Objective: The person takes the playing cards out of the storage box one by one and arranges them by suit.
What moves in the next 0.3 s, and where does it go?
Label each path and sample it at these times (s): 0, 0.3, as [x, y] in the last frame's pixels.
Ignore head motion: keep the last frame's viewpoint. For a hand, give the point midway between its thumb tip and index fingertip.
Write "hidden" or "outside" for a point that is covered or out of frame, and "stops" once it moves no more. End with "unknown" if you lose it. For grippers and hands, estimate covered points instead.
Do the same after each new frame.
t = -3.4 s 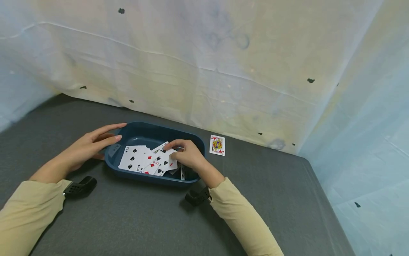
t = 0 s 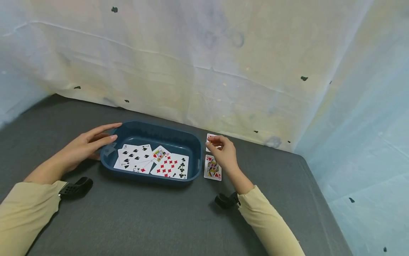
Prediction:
right hand: [205, 143] [186, 134]

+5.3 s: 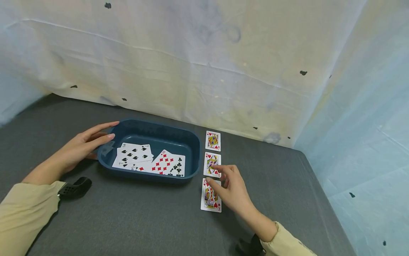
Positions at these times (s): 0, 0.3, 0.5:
right hand: [207, 175] [201, 155] [187, 146]

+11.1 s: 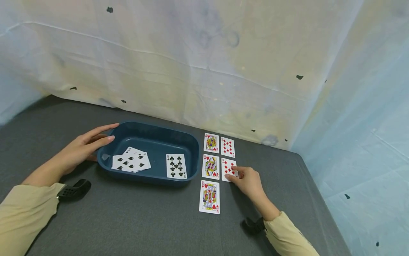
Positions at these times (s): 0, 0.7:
right hand: [226, 172] [217, 150]

